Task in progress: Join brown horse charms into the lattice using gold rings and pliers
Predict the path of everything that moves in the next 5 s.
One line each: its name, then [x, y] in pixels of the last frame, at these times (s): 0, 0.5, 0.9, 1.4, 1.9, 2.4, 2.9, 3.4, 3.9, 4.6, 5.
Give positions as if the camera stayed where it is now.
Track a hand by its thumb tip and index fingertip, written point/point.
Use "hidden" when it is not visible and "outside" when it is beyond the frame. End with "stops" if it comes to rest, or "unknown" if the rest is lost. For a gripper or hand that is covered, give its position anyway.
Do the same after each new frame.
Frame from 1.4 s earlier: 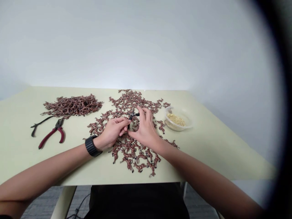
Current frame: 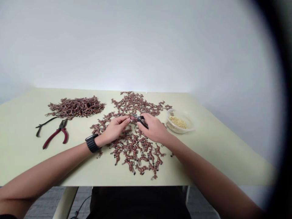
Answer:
left hand: [131, 120]/[133, 122] [129, 120]/[133, 124] [130, 121]/[130, 124] [130, 121]/[130, 125] [129, 121]/[130, 125] [131, 121]/[133, 126] [127, 121]/[130, 110] [130, 120]/[132, 121] [130, 119]/[133, 117] stops
right hand: [139, 122]/[140, 118] [140, 126]/[138, 121] [139, 128]/[137, 122] [140, 128]/[138, 123] [140, 127]/[139, 124] [137, 123]/[139, 127] [141, 117]/[139, 124] [140, 123]/[143, 124] stops

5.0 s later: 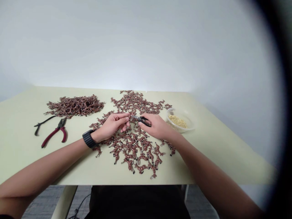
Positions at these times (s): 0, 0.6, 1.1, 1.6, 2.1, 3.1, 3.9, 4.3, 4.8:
left hand: [129, 119]/[133, 115] [127, 120]/[131, 111] [129, 119]/[132, 119] [129, 119]/[133, 118] [126, 124]/[132, 113] [129, 119]/[131, 121] [127, 121]/[130, 110] [129, 118]/[132, 117] [128, 118]/[133, 116]
right hand: [140, 123]/[144, 125] [142, 119]/[142, 126] [140, 122]/[142, 123] [141, 123]/[143, 124] [140, 120]/[139, 129] [140, 123]/[142, 124] [140, 118]/[140, 126] [139, 123]/[140, 123] [139, 123]/[141, 124]

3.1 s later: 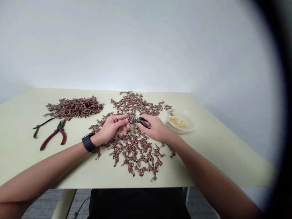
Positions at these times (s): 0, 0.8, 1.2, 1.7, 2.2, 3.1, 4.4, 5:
left hand: [129, 121]/[131, 123] [126, 122]/[130, 112] [129, 119]/[132, 119] [128, 120]/[133, 117] [128, 119]/[132, 116] [124, 124]/[130, 112] stops

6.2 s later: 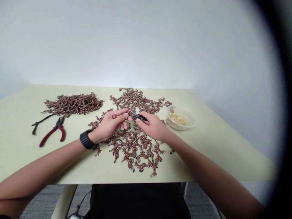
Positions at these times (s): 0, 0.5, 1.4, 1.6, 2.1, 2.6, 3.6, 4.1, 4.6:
right hand: [137, 120]/[141, 124] [140, 115]/[139, 125] [137, 120]/[141, 123] [139, 118]/[140, 126] [139, 117]/[143, 121] [139, 120]/[142, 121] [139, 120]/[141, 121] [138, 121]/[142, 123] [141, 116]/[141, 125]

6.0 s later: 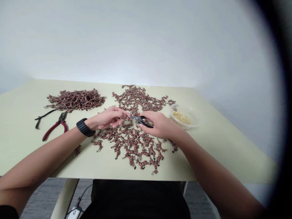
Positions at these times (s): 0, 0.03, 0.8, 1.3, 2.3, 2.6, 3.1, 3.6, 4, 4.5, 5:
black-handled pliers: [141, 120] [141, 120] [141, 114] [142, 112] [143, 114] [142, 114] [144, 111] [141, 114] [140, 116] [141, 114] [138, 119]
brown horse charm: [128, 117] [128, 117] [130, 111] [131, 108] [132, 110] [132, 110] [131, 109] [128, 111] stops
left hand: [126, 117]/[131, 117] [125, 117]/[131, 117] [128, 112]/[132, 109] [129, 111]/[131, 105] [131, 113]/[133, 106] [132, 115]/[133, 106] [131, 113]/[132, 106] [130, 117]/[129, 115] [130, 116]/[129, 116] [127, 108]/[132, 108] [127, 116]/[133, 112]
right hand: [141, 126]/[141, 123] [141, 126]/[141, 123] [139, 119]/[141, 119] [141, 116]/[143, 117] [141, 119]/[142, 117] [140, 118]/[141, 120] [142, 115]/[144, 119] [140, 119]/[141, 119] [139, 121]/[142, 124] [140, 119]/[141, 120] [138, 120]/[141, 128]

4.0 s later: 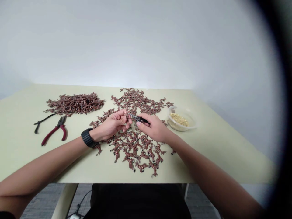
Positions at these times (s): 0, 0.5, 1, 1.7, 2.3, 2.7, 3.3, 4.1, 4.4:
left hand: [129, 119]/[128, 119] [125, 112]/[131, 111] [126, 119]/[132, 115] [129, 117]/[131, 125] [130, 118]/[131, 122] [123, 120]/[132, 111] [130, 116]/[131, 124] stops

